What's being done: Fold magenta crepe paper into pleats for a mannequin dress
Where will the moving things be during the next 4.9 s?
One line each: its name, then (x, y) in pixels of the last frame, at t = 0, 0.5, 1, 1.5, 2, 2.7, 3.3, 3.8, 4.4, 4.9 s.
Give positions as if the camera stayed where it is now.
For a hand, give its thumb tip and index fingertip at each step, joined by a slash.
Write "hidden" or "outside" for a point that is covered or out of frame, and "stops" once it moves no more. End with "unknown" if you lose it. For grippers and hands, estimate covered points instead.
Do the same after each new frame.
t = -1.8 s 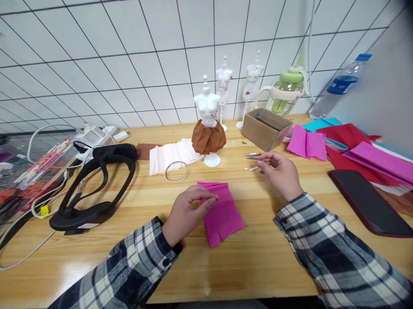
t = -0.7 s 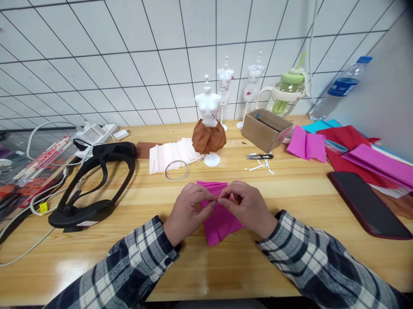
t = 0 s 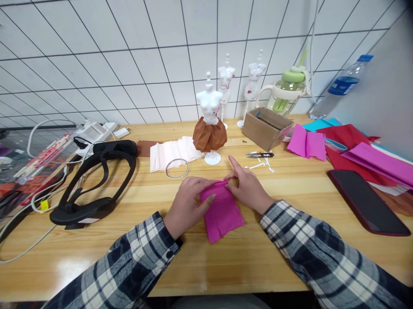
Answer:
magenta crepe paper piece: (223, 211) (221, 227) (217, 227) (213, 229) (213, 227) (216, 229) (219, 221) stops
left hand: (216, 195)/(218, 183) (218, 199)/(219, 196) (215, 194)/(217, 197) (218, 198)/(219, 200) (216, 196)/(217, 197) (217, 199)/(217, 199) (210, 194)/(213, 190) (207, 192)/(209, 193) (207, 196)/(209, 196) (207, 197)/(210, 199)
right hand: (229, 185)/(229, 156) (225, 196)/(222, 165) (224, 194)/(223, 192) (225, 196)/(220, 199) (222, 198)/(217, 197) (221, 197)/(219, 197) (227, 192)/(227, 193) (229, 192)/(223, 186) (232, 193)/(225, 191) (234, 195)/(228, 197)

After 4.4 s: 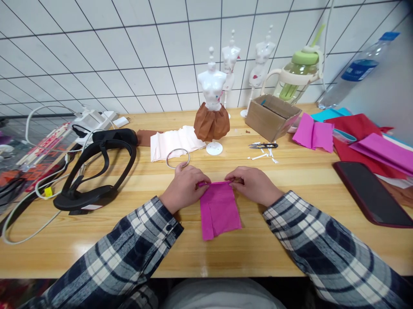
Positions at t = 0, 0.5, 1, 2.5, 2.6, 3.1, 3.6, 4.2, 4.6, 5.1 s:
magenta crepe paper piece: (219, 209) (219, 211) (218, 211) (218, 171) (217, 171) (217, 172) (219, 170) (220, 169) stops
right hand: (232, 183)/(226, 181) (235, 185)/(229, 187) (234, 181)/(229, 178) (230, 184)/(227, 184) (230, 185)/(227, 183) (231, 185)/(226, 183) (232, 183)/(229, 181) (232, 180)/(231, 180) (234, 179)/(233, 174) (231, 181)/(227, 180)

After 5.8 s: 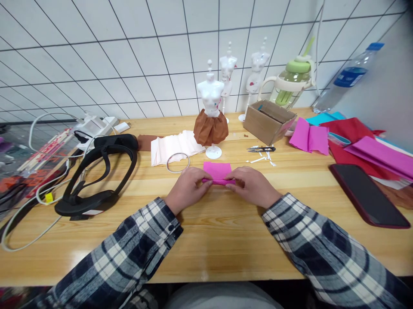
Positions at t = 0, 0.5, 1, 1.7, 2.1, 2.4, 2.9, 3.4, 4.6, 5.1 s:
magenta crepe paper piece: (217, 173) (217, 213) (222, 205) (220, 205) (218, 192) (216, 194) (221, 201) (220, 201) (219, 202) (218, 196)
left hand: (212, 182)/(213, 181) (213, 193)/(216, 191) (218, 187)/(218, 183) (215, 187)/(215, 186) (212, 186)/(216, 183) (211, 184)/(213, 186) (210, 184)/(212, 186) (208, 184)/(210, 187) (208, 190)/(213, 191) (208, 182)/(213, 182)
right hand: (228, 184)/(226, 180) (229, 194)/(230, 196) (229, 182)/(227, 184) (227, 182)/(225, 184) (228, 182)/(225, 183) (226, 184)/(223, 178) (232, 182)/(227, 183) (233, 182)/(228, 184) (246, 188)/(226, 187) (239, 181)/(227, 176)

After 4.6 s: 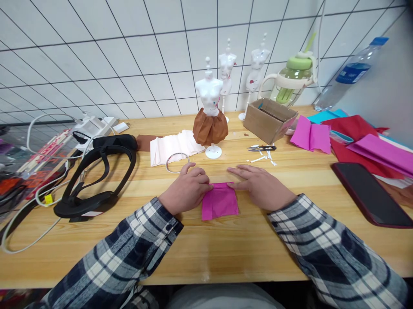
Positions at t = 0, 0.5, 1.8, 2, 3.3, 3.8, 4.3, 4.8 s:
thin white tape roll: (177, 162) (177, 162) (177, 162) (177, 162) (179, 164) (215, 179) (211, 183) (209, 182)
left hand: (208, 191)/(213, 191) (208, 182)/(213, 182) (215, 190)/(216, 186) (214, 186)/(214, 188) (180, 172)/(181, 172) (218, 197)/(229, 189) (218, 199)/(225, 194) (219, 197)/(224, 198)
right hand: (246, 188)/(226, 187) (239, 181)/(227, 176) (228, 187)/(225, 188) (227, 187)/(224, 186) (234, 176)/(229, 173) (218, 194)/(221, 178) (219, 197)/(220, 189) (224, 190)/(220, 181)

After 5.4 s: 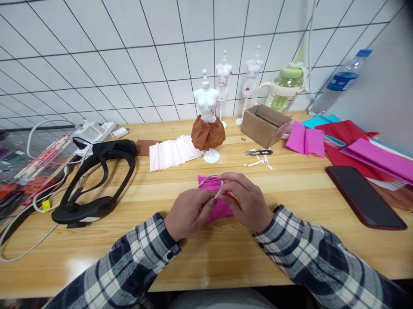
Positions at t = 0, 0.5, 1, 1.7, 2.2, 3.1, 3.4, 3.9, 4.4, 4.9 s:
thin white tape roll: (210, 187) (169, 159) (176, 169) stops
small white tape piece: hidden hidden (221, 190) (215, 188) (217, 188) (212, 192) (213, 195) (214, 196) hidden hidden
left hand: (213, 201)/(214, 204) (177, 169)/(181, 174) (204, 186)/(206, 184) (216, 195)/(220, 197) (217, 198)/(225, 193) (208, 195)/(215, 196) (212, 197)/(215, 200) (211, 199)/(215, 201) (212, 200)/(214, 203) (212, 198)/(217, 200)
right hand: (223, 195)/(220, 195) (240, 177)/(238, 179) (224, 187)/(225, 191) (228, 186)/(226, 185) (223, 194)/(218, 191) (218, 198)/(210, 193) (218, 199)/(214, 197) (219, 198)/(218, 200) stops

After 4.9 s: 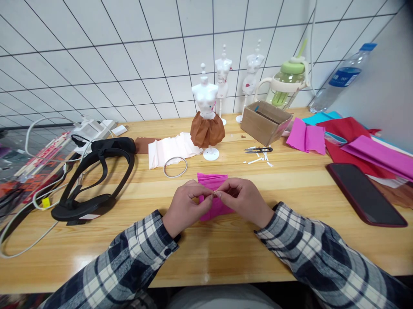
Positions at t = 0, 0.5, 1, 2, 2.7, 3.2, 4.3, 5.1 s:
magenta crepe paper piece: (215, 197) (215, 197) (215, 197) (215, 197) (215, 197) (215, 197) (213, 204) (213, 208)
left hand: (211, 195)/(216, 197) (210, 193)/(212, 197) (211, 194)/(216, 197) (211, 188)/(215, 188) (207, 191)/(214, 192) (211, 195)/(217, 196) (211, 188)/(213, 190) (213, 187)/(214, 190)
right hand: (217, 193)/(217, 197) (215, 195)/(211, 193) (217, 196)/(214, 196) (253, 154)/(245, 152) (237, 171)/(230, 166) (216, 192)/(217, 193) (220, 186)/(218, 157) (221, 187)/(220, 170)

